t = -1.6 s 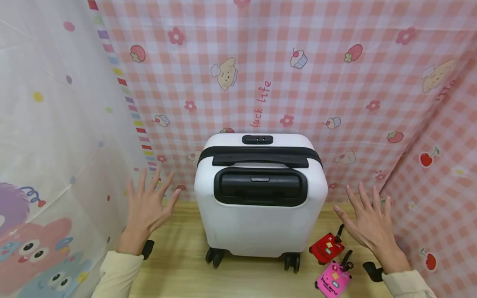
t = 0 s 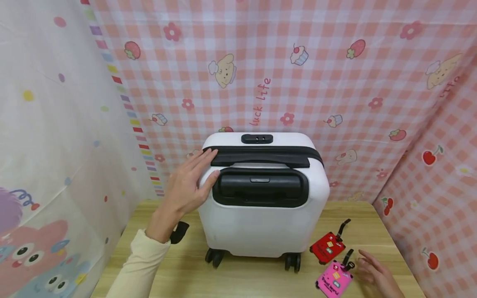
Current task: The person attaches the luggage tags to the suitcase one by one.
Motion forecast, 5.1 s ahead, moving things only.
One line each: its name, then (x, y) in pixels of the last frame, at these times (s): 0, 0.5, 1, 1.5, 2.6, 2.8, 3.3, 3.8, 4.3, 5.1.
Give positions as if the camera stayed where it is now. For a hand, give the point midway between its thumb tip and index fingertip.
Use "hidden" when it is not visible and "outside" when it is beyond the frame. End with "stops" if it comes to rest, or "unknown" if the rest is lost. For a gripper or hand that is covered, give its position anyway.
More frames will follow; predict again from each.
pink luggage tag: (334, 280) (334, 280) (334, 280) (334, 280) (342, 278) (342, 277) (345, 254) (351, 221) (335, 202) (280, 207)
right hand: (353, 249) (345, 257) (344, 266) (343, 268) (342, 260) (342, 254) (348, 234) (355, 200) (339, 174) (277, 177)

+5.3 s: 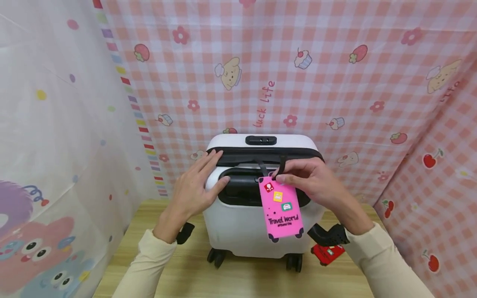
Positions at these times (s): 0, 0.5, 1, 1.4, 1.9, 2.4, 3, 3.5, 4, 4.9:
pink luggage tag: (281, 207) (276, 211) (268, 206) (260, 202) (257, 200) (252, 201) (247, 200) (247, 199) (245, 199) (244, 190)
left hand: (225, 165) (228, 159) (242, 153) (247, 157) (247, 160) (249, 157) (247, 153) (245, 151) (244, 149) (240, 142)
right hand: (273, 179) (265, 182) (259, 178) (253, 175) (249, 174) (248, 175) (248, 176) (248, 177) (247, 174) (244, 166)

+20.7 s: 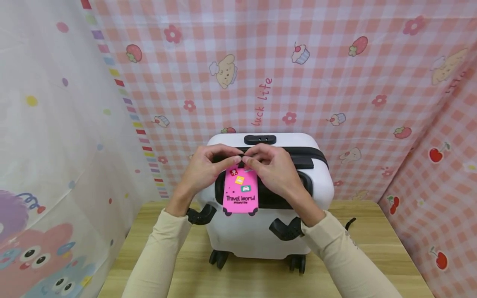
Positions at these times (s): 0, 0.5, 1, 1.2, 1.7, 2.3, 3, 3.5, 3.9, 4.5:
left hand: (240, 157) (241, 156) (241, 157) (239, 158) (226, 171) (221, 182) (218, 182) stops
right hand: (243, 159) (244, 158) (244, 158) (243, 158) (243, 158) (244, 158) (267, 161) (323, 159) (340, 179) (340, 219)

